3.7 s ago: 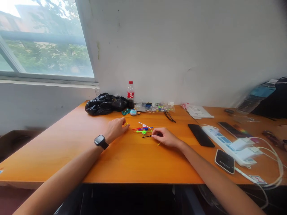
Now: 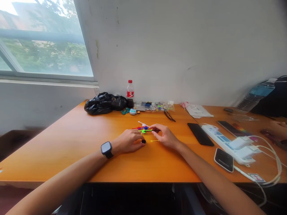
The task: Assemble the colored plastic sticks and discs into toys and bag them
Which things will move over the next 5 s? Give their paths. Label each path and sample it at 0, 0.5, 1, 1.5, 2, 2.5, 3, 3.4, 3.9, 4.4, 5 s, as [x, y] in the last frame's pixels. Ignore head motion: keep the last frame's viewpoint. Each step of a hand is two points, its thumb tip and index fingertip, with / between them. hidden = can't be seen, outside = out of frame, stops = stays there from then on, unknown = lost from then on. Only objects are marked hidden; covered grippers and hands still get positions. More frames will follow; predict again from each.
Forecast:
black plastic stick: [147, 131] [143, 135] [144, 136] [145, 138] [147, 140] [147, 139] [147, 140] [147, 140] [146, 140] [142, 139] [144, 140]
left hand: [144, 144]/[145, 143] [145, 137]/[144, 135] [143, 137]/[143, 138] [142, 139]/[144, 143] [143, 141]/[144, 142] [144, 141]/[144, 143] [143, 141]/[142, 144] [144, 144]/[142, 146] [143, 143]/[140, 147] [146, 142]/[146, 138] [137, 135]/[142, 135]
right hand: [153, 132]/[149, 129] [147, 138]/[143, 136] [147, 138]/[145, 138] [148, 140]/[147, 141] [148, 141]/[147, 143] [148, 141]/[147, 143] [148, 141]/[147, 143] [147, 142]/[148, 145] [147, 142]/[148, 145] [147, 139]/[147, 138] [149, 136]/[150, 139]

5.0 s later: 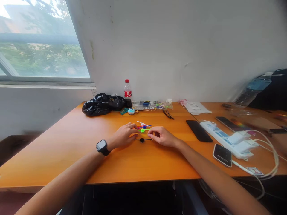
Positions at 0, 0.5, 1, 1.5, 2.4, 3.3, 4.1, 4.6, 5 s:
black plastic stick: [143, 139] [142, 139] [143, 134] [150, 129] stops
black plastic disc: [142, 140] [143, 140] [145, 135] [149, 130] [147, 129] stops
yellow plastic stick: hidden hidden [154, 140] [154, 140] [154, 140] [153, 136] [149, 135] [148, 132] [142, 132]
left hand: [136, 134]/[141, 134] [138, 136]/[137, 138] [138, 131]/[140, 132] [140, 134]/[140, 136] [139, 133]/[140, 134] [144, 148]/[145, 145] [140, 133]/[139, 137] [136, 129]/[131, 134] [142, 134]/[144, 131]
right hand: [148, 135]/[149, 138] [148, 139]/[151, 141] [151, 134]/[153, 137] [155, 131]/[156, 133] [153, 129]/[154, 130] [157, 137]/[158, 138] [154, 136]/[153, 137] [152, 134]/[152, 134] [149, 135]/[147, 136]

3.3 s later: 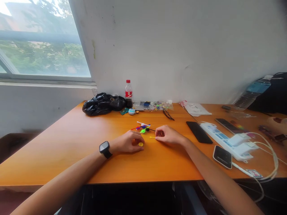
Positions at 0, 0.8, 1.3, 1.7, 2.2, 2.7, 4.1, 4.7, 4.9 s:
yellow plastic stick: [153, 137] [149, 135] [148, 133] [143, 133] [143, 134] [143, 138] [144, 140] stops
left hand: [144, 149]/[145, 146] [141, 133]/[139, 138] [136, 130]/[131, 134] [142, 135]/[144, 131] [140, 134]/[140, 136] [140, 138]/[141, 138] [142, 143]/[139, 145] stops
right hand: [158, 138]/[158, 139] [154, 137]/[154, 137] [153, 135]/[153, 135] [149, 136]/[147, 136] [147, 136]/[146, 136] [146, 139]/[144, 139] [144, 143]/[142, 144] stops

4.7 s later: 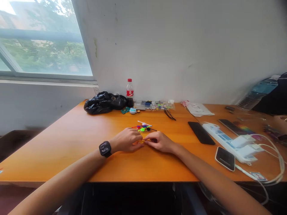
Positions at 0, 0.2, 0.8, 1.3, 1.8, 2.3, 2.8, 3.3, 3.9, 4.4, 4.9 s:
yellow plastic stick: [144, 140] [144, 141] [144, 141] [145, 141] [147, 143] [147, 143] [129, 121] [137, 126] hidden hidden hidden
yellow plastic disc: [141, 142] hidden hidden hidden hidden hidden [126, 124] [136, 127] hidden hidden hidden
left hand: [144, 145]/[138, 144] [145, 144]/[138, 144] [142, 142]/[136, 146] [141, 143]/[137, 146] [144, 143]/[139, 144] [145, 144]/[141, 145] [132, 123]/[130, 124] [139, 131]/[139, 126] [138, 138]/[144, 125] [144, 141]/[147, 127] [144, 131]/[147, 125]
right hand: [145, 142]/[143, 143] [145, 142]/[145, 144] [145, 142]/[149, 145] [147, 138]/[151, 144] [148, 136]/[149, 143] [153, 129]/[152, 137] [151, 129]/[151, 128] [149, 133]/[144, 124] [149, 132]/[142, 128] [145, 135]/[143, 124] [142, 131]/[142, 124]

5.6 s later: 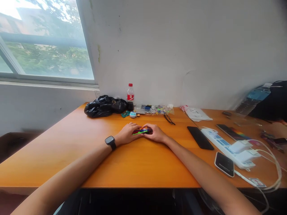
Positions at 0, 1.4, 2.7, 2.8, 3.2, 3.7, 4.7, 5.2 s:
yellow plastic stick: [141, 128] hidden hidden hidden hidden hidden [132, 131] [132, 131]
clear plastic bag: hidden hidden [150, 111] [150, 111] [150, 111] [154, 96] [149, 115] [144, 110]
left hand: [143, 135]/[143, 129] [141, 135]/[139, 132] [145, 141]/[151, 131] [145, 141]/[151, 131] [145, 138]/[151, 132] [137, 118]/[140, 111] [144, 102]/[141, 100] [139, 92]/[136, 99]
right hand: [143, 135]/[142, 129] [142, 135]/[143, 132] [147, 119]/[145, 118] [146, 120]/[144, 118] [146, 119]/[143, 114] [160, 95]/[161, 95] [149, 103]/[150, 102] [147, 110]/[148, 111]

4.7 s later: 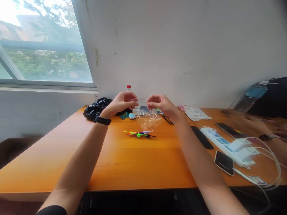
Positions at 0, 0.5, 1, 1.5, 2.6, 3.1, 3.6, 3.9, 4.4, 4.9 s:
clear plastic bag: [147, 116] [142, 111] [145, 115] [142, 107] [141, 112] [140, 115] [137, 116] [138, 118] [136, 119] [135, 115]
left hand: [141, 103]/[139, 102] [137, 94]/[133, 101] [140, 97]/[137, 104] [132, 91]/[131, 97] [124, 92]/[136, 106] [142, 119]/[151, 112] [139, 119]/[150, 114] [143, 124]/[154, 118] [141, 129]/[148, 122] [133, 125]/[138, 120]
right hand: [147, 105]/[148, 104] [144, 111]/[146, 112] [144, 107]/[147, 111] [153, 103]/[156, 108] [150, 112]/[150, 111] [149, 113]/[150, 112] [147, 127]/[139, 120] [149, 138]/[138, 129] [148, 136]/[134, 124] [145, 116]/[142, 113]

